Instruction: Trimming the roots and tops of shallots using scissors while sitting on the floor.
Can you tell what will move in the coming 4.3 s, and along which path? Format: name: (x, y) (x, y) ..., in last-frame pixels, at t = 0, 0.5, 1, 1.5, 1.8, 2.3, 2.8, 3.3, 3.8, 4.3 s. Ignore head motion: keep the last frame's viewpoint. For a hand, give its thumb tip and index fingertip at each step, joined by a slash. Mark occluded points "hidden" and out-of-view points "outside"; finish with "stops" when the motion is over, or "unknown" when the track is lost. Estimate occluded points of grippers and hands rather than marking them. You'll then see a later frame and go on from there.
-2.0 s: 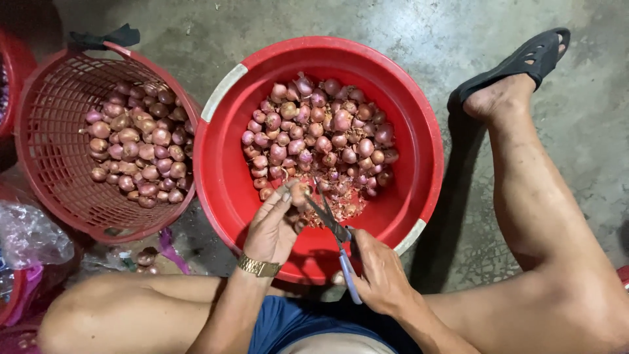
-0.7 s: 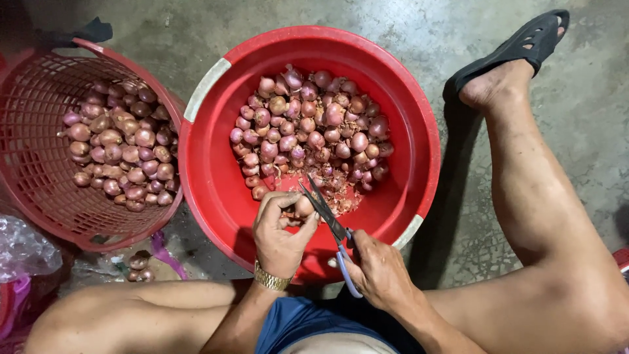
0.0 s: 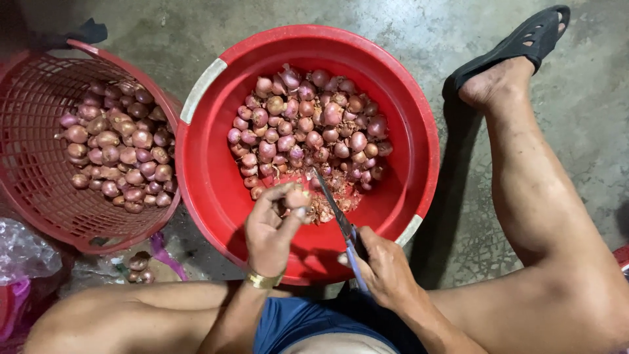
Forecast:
scissors with lavender handles: (348, 233) (333, 236) (331, 241) (335, 240) (332, 237) (339, 234) (336, 232) (342, 243) (342, 235) (350, 233)
golden-pink shallot: (297, 198) (293, 211) (292, 223) (293, 223) (295, 218) (288, 212) (300, 204) (304, 213) (307, 218) (297, 209)
left hand: (303, 213)/(289, 185) (281, 203)/(300, 182) (276, 205)/(293, 206) (281, 201)/(297, 214) (281, 201)/(297, 224) (278, 195)/(283, 221) (287, 207)/(302, 192) (302, 220)/(302, 199) (309, 228)/(308, 200) (298, 215)/(299, 195)
right hand: (340, 259)/(355, 253) (335, 268)/(349, 228) (330, 275)/(348, 232) (339, 266)/(352, 255) (338, 264)/(349, 243) (341, 261)/(350, 255) (339, 263)/(350, 228) (338, 267)/(348, 261) (330, 277)/(356, 253) (343, 262)/(350, 260)

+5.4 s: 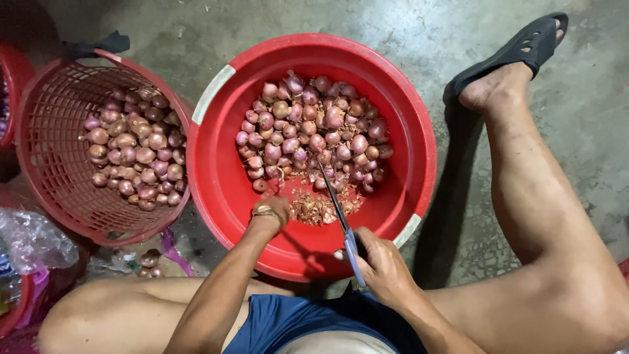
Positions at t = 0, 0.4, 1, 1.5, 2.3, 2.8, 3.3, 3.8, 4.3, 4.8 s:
scissors with lavender handles: (346, 229) (341, 232) (333, 229) (328, 233) (322, 237) (326, 240) (339, 226) (334, 225) (355, 228) (340, 226)
copper-pink shallot: (280, 187) (290, 185) (276, 208) (292, 211) (287, 217) (289, 223) (297, 205) (296, 198) (302, 196) (284, 205)
left hand: (282, 203)/(275, 208) (280, 175)/(299, 165) (268, 207)/(276, 191) (287, 209)/(291, 192) (271, 195)/(287, 194) (276, 193)/(290, 204) (286, 201)/(302, 192) (302, 213)/(293, 170) (302, 202)/(304, 182) (271, 191)/(291, 189)
right hand: (344, 253)/(352, 254) (334, 258)/(345, 256) (327, 261)/(340, 247) (329, 262)/(346, 250) (320, 272)/(339, 240) (330, 266)/(346, 254) (336, 251)/(350, 248) (332, 257)/(347, 233) (344, 246)/(350, 244) (329, 263)/(347, 241)

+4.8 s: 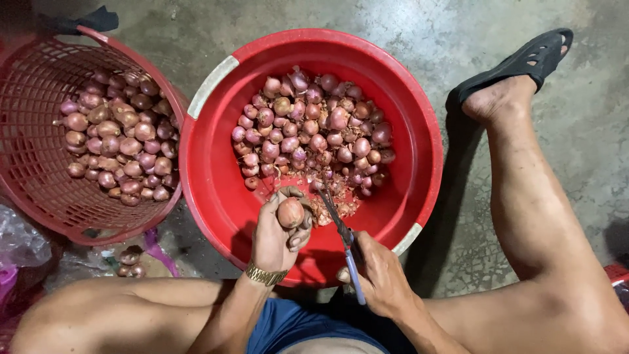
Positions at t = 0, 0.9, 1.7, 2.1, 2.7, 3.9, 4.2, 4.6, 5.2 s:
scissors with lavender handles: (346, 236) (358, 230) (359, 232) (339, 246) (343, 233) (339, 234) stops
copper-pink shallot: (290, 212) (173, 168) hidden hidden hidden hidden hidden hidden hidden
purple shallot: hidden hidden hidden (301, 206) (294, 198) (305, 210) (298, 209) (305, 215) (306, 217)
left hand: (276, 196)/(297, 195) (168, 173)/(191, 163) (313, 183)/(315, 170) (294, 216)/(297, 190) (286, 206)/(291, 181) (295, 208)/(301, 197) (291, 206)/(296, 194) (298, 208)/(299, 202) (297, 209)/(299, 206)
right hand: (335, 275)/(351, 251) (350, 257)/(358, 247) (346, 259)/(357, 255) (333, 274)/(347, 271) (336, 273)/(350, 251) (339, 263)/(350, 245) (339, 267)/(350, 237) (337, 267)/(353, 250) (335, 267)/(355, 253)

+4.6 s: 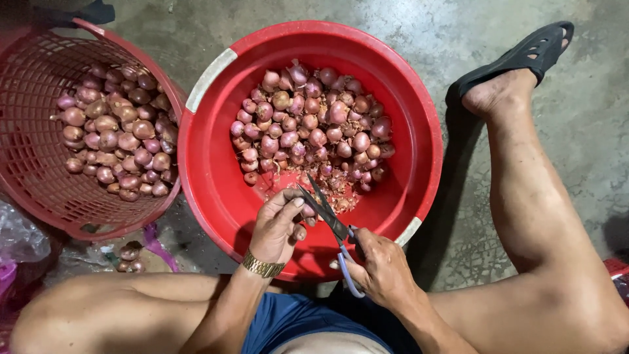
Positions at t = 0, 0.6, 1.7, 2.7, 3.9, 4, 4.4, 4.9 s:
purple shallot: (305, 209) (307, 212) (301, 211) (305, 206) (301, 195) (300, 194) (306, 198) (309, 202)
left hand: (298, 203)/(299, 197) (297, 203)/(300, 200) (304, 209)/(304, 185) (306, 207)/(309, 199) (293, 203)/(299, 178) (291, 199)/(298, 175) (298, 204)/(303, 188) (300, 201)/(306, 191)
right hand: (337, 261)/(354, 244) (336, 261)/(356, 248) (340, 265)/(357, 224) (343, 260)/(358, 251) (340, 268)/(354, 246) (337, 273)/(352, 237) (338, 261)/(355, 221) (337, 263)/(354, 262)

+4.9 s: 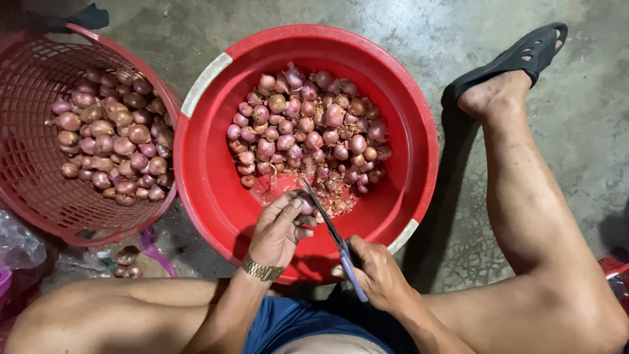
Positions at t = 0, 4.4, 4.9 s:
scissors with lavender handles: (340, 244) hidden (562, 316)
left hand: (297, 205)/(302, 195) (160, 147)/(152, 113) (281, 162)/(277, 161)
right hand: (335, 267)/(352, 266) outside (498, 348)/(502, 306)

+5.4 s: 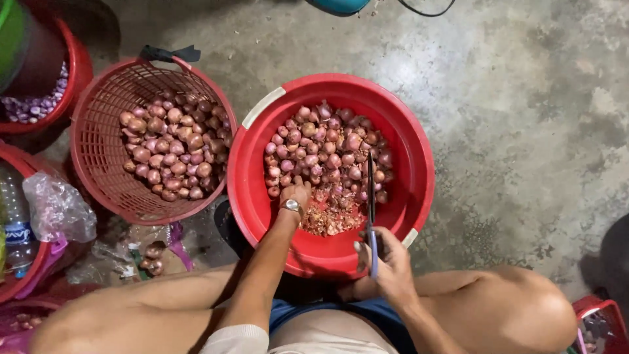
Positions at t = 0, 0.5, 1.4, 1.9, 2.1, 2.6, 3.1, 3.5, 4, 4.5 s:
scissors with lavender handles: (371, 218) (342, 238) (337, 235) (331, 231) (331, 231) (339, 230) (328, 239) (332, 239) (352, 223) (357, 226)
small pink shallot: hidden (303, 194) (297, 205) (292, 211) (293, 211) (296, 201) (295, 207) (308, 213) hidden hidden
left hand: (302, 190)/(302, 186) (307, 203)/(302, 174) (295, 215)/(295, 193) (305, 225)/(306, 201) (305, 223)/(303, 216) (295, 211)/(287, 193) (302, 215)/(295, 196) (311, 224)/(307, 206) (310, 208)/(307, 195) (316, 207)/(314, 217)
right hand: (358, 249)/(360, 237) (336, 269)/(349, 254) (332, 267)/(343, 254) (326, 262)/(343, 228) (332, 257)/(344, 234) (334, 257)/(343, 250) (319, 273)/(338, 252) (326, 263)/(339, 264) (344, 238)/(344, 251) (343, 247)/(350, 252)

